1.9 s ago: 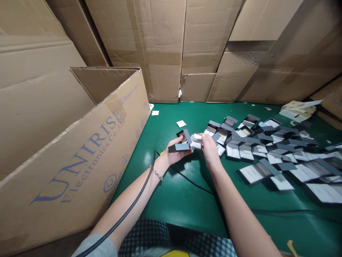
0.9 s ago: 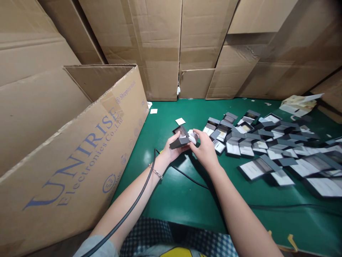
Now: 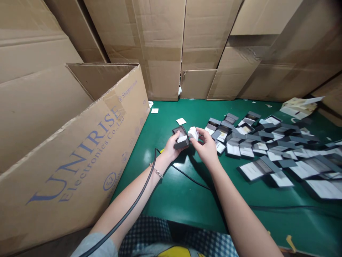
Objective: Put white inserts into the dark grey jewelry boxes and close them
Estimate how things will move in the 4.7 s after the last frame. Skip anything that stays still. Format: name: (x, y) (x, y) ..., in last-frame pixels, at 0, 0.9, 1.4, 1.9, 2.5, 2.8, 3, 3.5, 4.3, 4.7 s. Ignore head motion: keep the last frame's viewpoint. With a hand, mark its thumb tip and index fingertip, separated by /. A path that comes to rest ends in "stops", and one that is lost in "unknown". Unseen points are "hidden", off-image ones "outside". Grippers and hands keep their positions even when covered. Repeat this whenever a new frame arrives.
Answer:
white insert pad: (193, 133) (183, 140) (185, 140) (185, 141) (185, 142) (185, 141) (186, 142) (187, 141) stops
right hand: (191, 139)/(194, 130) (183, 147)/(184, 135) (186, 147)/(184, 136) (183, 146)/(182, 137) (184, 143)/(182, 139) (185, 143)/(183, 139) (185, 142)/(183, 140) (187, 142)/(184, 140) (188, 144)/(186, 142) (189, 145)/(186, 143)

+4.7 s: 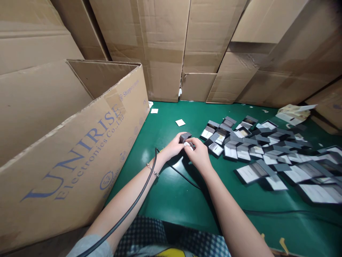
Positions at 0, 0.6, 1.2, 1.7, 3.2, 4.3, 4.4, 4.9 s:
right hand: (187, 146)/(184, 144) (185, 147)/(182, 146) (186, 149)/(184, 148) (186, 149)/(183, 149) (186, 153)/(182, 144) (188, 148)/(187, 142) (188, 149)/(187, 142) (186, 150)/(192, 146)

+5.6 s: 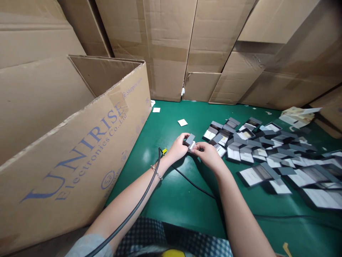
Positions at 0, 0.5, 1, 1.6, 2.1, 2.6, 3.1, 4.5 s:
left hand: (186, 149)/(191, 137) (186, 149)/(191, 136) (187, 148)/(191, 136) (183, 146)/(186, 135) (184, 141)/(186, 134) (186, 142)/(190, 133) (188, 145)/(190, 127) (191, 134)/(189, 128)
right hand: (192, 150)/(195, 154) (194, 152)/(194, 154) (194, 151)/(194, 153) (187, 148)/(190, 144) (188, 150)/(184, 140) (190, 150)/(185, 140) (190, 143)/(192, 135) (192, 141)/(189, 140)

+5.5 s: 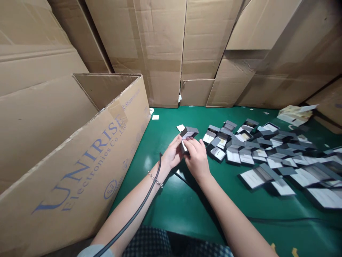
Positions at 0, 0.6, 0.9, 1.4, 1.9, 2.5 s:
small dark grey jewelry box: (188, 138) (189, 141) (189, 145) (189, 145) (208, 133) hidden
wide dark grey jewelry box: (257, 176) (257, 176) (257, 176) (257, 176) (243, 167) (250, 132)
bunch of open dark grey jewelry boxes: (242, 143) (242, 143) (242, 143) (242, 143) (247, 142) (258, 123)
left hand: (181, 135)/(187, 134) (186, 145)/(192, 137) (201, 246)/(215, 212) (169, 166)/(160, 151) (221, 159)/(210, 130) (213, 129)/(208, 117)
right hand: (189, 151)/(182, 142) (192, 156)/(186, 149) (213, 150)/(206, 152) (257, 191)/(245, 186) (241, 178)/(254, 159) (248, 141)/(250, 130)

